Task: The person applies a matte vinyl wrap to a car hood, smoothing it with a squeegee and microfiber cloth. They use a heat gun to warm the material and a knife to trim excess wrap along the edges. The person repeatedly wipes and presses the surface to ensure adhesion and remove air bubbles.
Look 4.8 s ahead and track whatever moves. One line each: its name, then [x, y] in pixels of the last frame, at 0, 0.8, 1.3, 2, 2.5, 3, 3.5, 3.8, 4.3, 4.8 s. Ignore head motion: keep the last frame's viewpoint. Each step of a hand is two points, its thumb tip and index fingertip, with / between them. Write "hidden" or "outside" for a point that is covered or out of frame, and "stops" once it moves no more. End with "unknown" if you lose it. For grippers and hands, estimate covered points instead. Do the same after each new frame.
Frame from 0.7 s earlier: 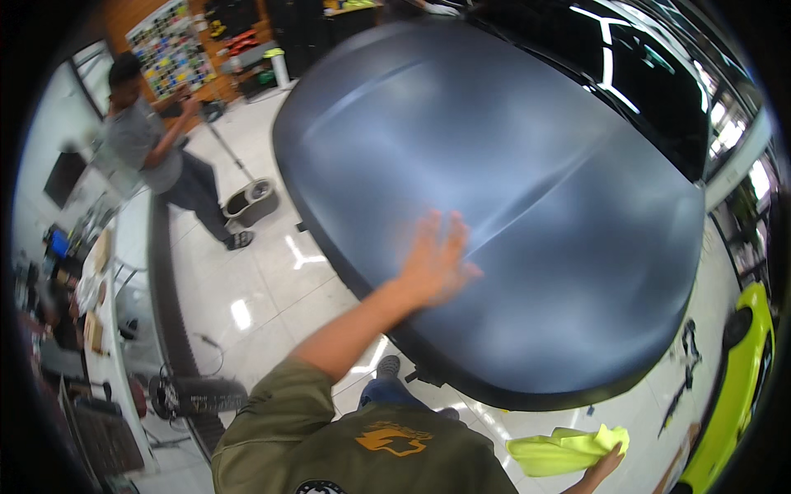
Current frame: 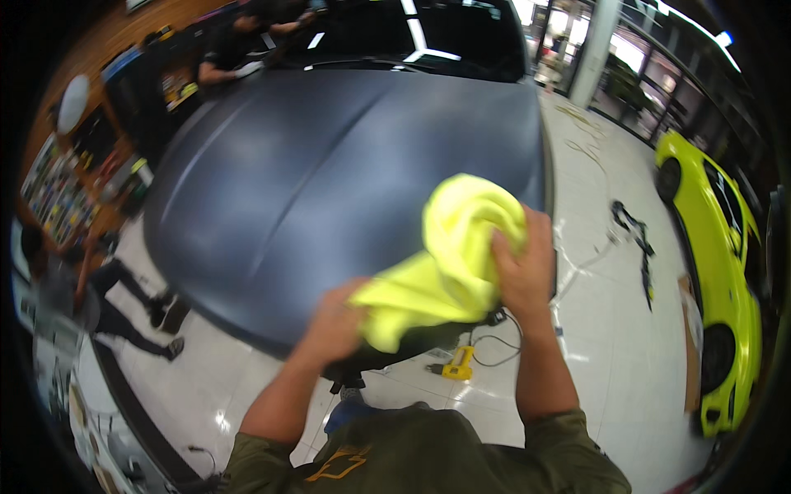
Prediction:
neon yellow microfiber cloth: [447, 266] [472, 234] [503, 149] [580, 330] [405, 427] [358, 402] [339, 396] [340, 392] [347, 392] [341, 391]
matte dark gray car hood: [352, 204] [352, 204] [352, 204] [352, 204] [356, 210] [339, 230] [289, 214] [261, 211] [261, 209] [259, 216]
left hand: [373, 305]/[387, 288] [269, 266]/[261, 245] [250, 262]/[237, 255] [199, 316]/[209, 312] [187, 302]/[195, 300] [181, 291]/[191, 288] [186, 293]/[199, 284] [186, 289]/[200, 279] [186, 293]/[197, 283] [192, 293]/[205, 285]
right hand: [494, 241]/[510, 216] [468, 202]/[493, 179] [499, 131]/[513, 123] [615, 307]/[599, 295] [412, 388]/[404, 378] [378, 366]/[361, 364] [371, 371]/[355, 366] [371, 362]/[348, 360] [380, 365]/[358, 361] [376, 362]/[356, 360]

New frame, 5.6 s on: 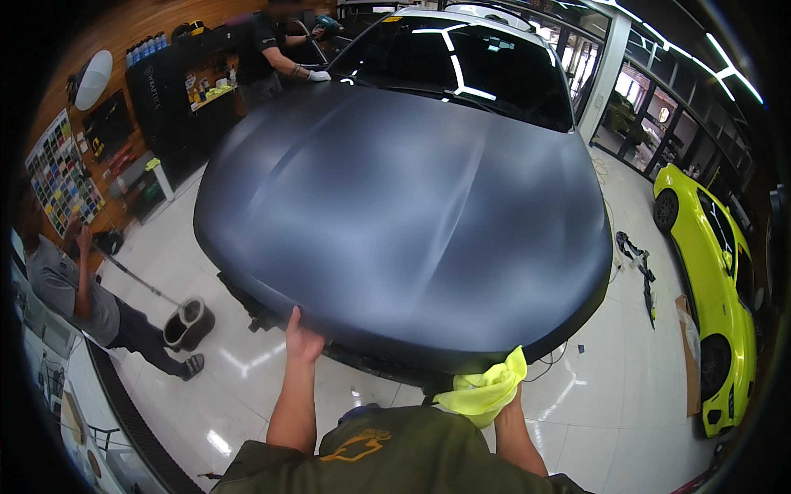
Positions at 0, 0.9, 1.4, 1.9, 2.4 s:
neon yellow microfiber cloth: [484, 389] [389, 396] [327, 362] [306, 347] [323, 356]
matte dark gray car hood: [402, 220] [376, 220] [367, 221] [369, 215] [366, 204]
left hand: [295, 308]/[310, 297] [271, 282]/[286, 274] [286, 274]/[300, 274] [289, 276]/[303, 274] [266, 230]/[279, 229]
right hand: [515, 359]/[496, 355] [371, 368]/[384, 357] [328, 322]/[339, 314] [323, 313]/[334, 304] [355, 341]/[368, 328]

